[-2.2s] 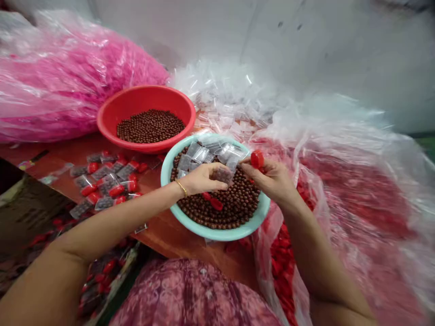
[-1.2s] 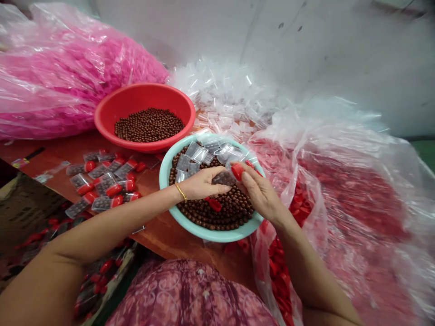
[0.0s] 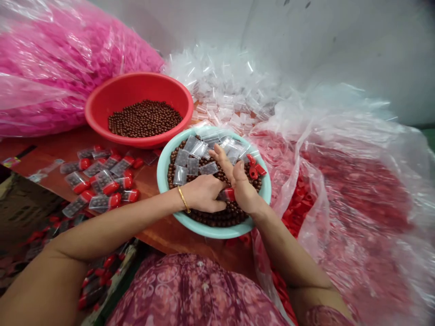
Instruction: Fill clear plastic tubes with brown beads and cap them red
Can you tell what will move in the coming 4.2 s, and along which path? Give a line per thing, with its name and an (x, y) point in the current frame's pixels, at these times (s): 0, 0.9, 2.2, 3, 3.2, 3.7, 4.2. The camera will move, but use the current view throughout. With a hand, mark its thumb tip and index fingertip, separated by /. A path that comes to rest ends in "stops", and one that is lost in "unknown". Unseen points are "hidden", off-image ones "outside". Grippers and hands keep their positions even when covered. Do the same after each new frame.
clear plastic tube: (222, 195) (54, 227) hidden hidden hidden hidden hidden
red plastic cap: (230, 195) (69, 217) hidden hidden hidden hidden hidden
clear plastic tube: (209, 168) (209, 168) (232, 173) (219, 186) (229, 177) (236, 177) (236, 174)
red plastic cap: (215, 201) (215, 198) (277, 188) (295, 186) (283, 183) (272, 173) (251, 166)
left hand: (223, 202)/(220, 198) (71, 219)/(64, 228) (231, 181)/(229, 179) (219, 194)/(214, 198) (231, 184)/(228, 186) (245, 195)/(244, 180) (243, 191)/(240, 182)
right hand: (236, 160)/(212, 144) (208, 202)/(213, 196) (258, 184)/(261, 181) (279, 180)/(275, 182) (275, 184)/(269, 180) (271, 172)/(256, 163) (246, 169)/(241, 167)

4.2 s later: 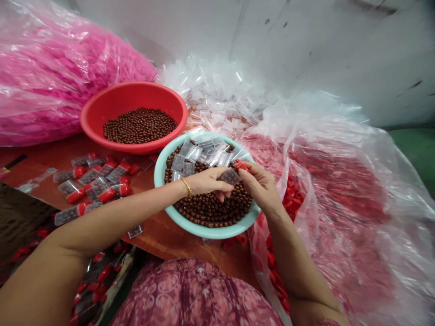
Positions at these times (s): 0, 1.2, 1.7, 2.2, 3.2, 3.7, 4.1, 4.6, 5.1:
clear plastic tube: (230, 177) (226, 179) (228, 183) (225, 197) hidden hidden hidden hidden hidden
red plastic cap: (242, 168) (233, 172) (236, 180) (232, 197) hidden hidden hidden hidden hidden
clear plastic tube: hidden hidden hidden hidden hidden (213, 163) (218, 188) (221, 173) (228, 170)
red plastic cap: hidden hidden hidden hidden (246, 183) (249, 180) (251, 180) (253, 180) (256, 176)
left hand: (237, 191)/(234, 184) (231, 189)/(231, 183) (227, 193)/(227, 190) (223, 204)/(224, 197) (215, 181)/(196, 184) (215, 168)/(209, 168) (211, 196)/(211, 195) (222, 184)/(226, 172) (231, 177)/(228, 174)
right hand: (239, 171)/(234, 169) (235, 177)/(226, 165) (244, 180)/(228, 174) (235, 168)/(216, 150) (240, 182)/(241, 179) (241, 181)/(240, 180) (248, 178)/(245, 176) (247, 180)/(246, 174) (230, 196)/(228, 195)

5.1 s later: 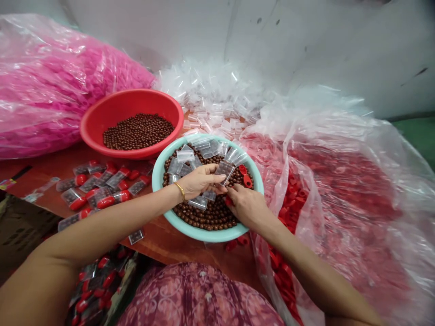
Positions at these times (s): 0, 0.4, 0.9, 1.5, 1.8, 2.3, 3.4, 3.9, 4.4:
clear plastic tube: (224, 172) (222, 174) (225, 184) (222, 178) (223, 178) (218, 181) (223, 195) hidden hidden
red plastic cap: (254, 176) (256, 171) (239, 166) (233, 171) (231, 170) (227, 176) (232, 193) hidden hidden
left hand: (228, 178)/(225, 176) (227, 179)/(223, 178) (230, 192)/(226, 190) (228, 187)/(226, 182) (230, 188)/(227, 183) (230, 192)/(225, 187) (222, 202)/(219, 200) (113, 179)/(114, 174) (214, 185)/(213, 187)
right hand: (230, 198)/(228, 196) (241, 173)/(241, 178) (231, 173)/(231, 171) (237, 175)/(228, 170) (237, 178)/(230, 166) (234, 193)/(221, 180) (254, 157)/(217, 153) (246, 179)/(238, 178) (239, 187)/(233, 183)

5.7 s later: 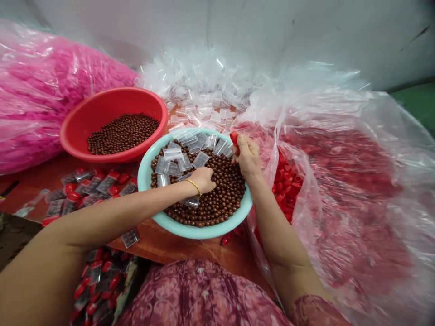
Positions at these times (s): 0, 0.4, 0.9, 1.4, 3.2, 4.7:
clear plastic tube: hidden (213, 173) (215, 164) (212, 178) hidden hidden
red plastic cap: (235, 139) (232, 139) (220, 155) (218, 173) hidden hidden
clear plastic tube: hidden hidden hidden hidden (204, 179) (211, 169)
handful of red caps: hidden hidden hidden hidden (294, 173) (258, 153)
left hand: (212, 184)/(213, 182) (217, 183)/(218, 172) (217, 176)/(218, 169) (219, 188)/(214, 183) (198, 181)/(205, 183) (216, 177)/(213, 168)
right hand: (238, 132)/(234, 148) (235, 135)/(232, 148) (222, 154)/(215, 156) (218, 182)/(209, 165) (273, 184)/(288, 163) (254, 166)/(254, 161)

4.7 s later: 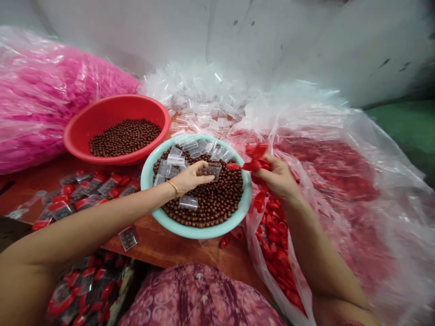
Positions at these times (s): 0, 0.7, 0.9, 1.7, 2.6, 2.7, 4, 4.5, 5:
clear plastic tube: (212, 172) (208, 179) (204, 178) (197, 167) (204, 177) (201, 174) (210, 188) (208, 193) hidden
handful of red caps: (256, 158) (209, 171) stops
red plastic cap: hidden hidden hidden (233, 185) (212, 169) (208, 167) (217, 186) (216, 192) hidden
left hand: (217, 179)/(214, 171) (214, 184)/(214, 178) (212, 181)/(213, 177) (206, 175)/(205, 170) (213, 184)/(209, 182) (212, 181)/(206, 180) (213, 197)/(208, 196) (213, 201)/(209, 193) (88, 195)/(71, 197)
right hand: (251, 170)/(252, 166) (216, 173)/(208, 168) (212, 177)/(212, 174) (238, 182)/(235, 182) (218, 175)/(211, 163) (215, 176)/(207, 162) (233, 164)/(213, 162) (224, 154)/(195, 146) (212, 189)/(206, 184)

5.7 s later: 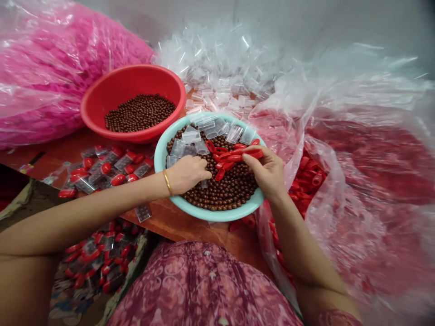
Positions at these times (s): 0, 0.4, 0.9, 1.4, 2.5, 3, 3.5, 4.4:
clear plastic tube: (201, 170) (210, 170) (211, 169) hidden (227, 163) (227, 162) (226, 169) (220, 174)
red plastic cap: (256, 154) (269, 151) (267, 152) (268, 152) (250, 151) (245, 159) (239, 166) (229, 172)
left hand: (204, 174)/(206, 178) (213, 177)/(203, 168) (213, 180)/(208, 173) (214, 187)/(213, 190) (233, 171)/(235, 165) (234, 173)/(236, 167) (235, 178)/(233, 176) (228, 181)/(222, 179)
right hand: (243, 155)/(241, 154) (252, 152)/(255, 154) (252, 154)/(254, 156) (253, 153)/(254, 157) (251, 150)/(245, 154) unknown

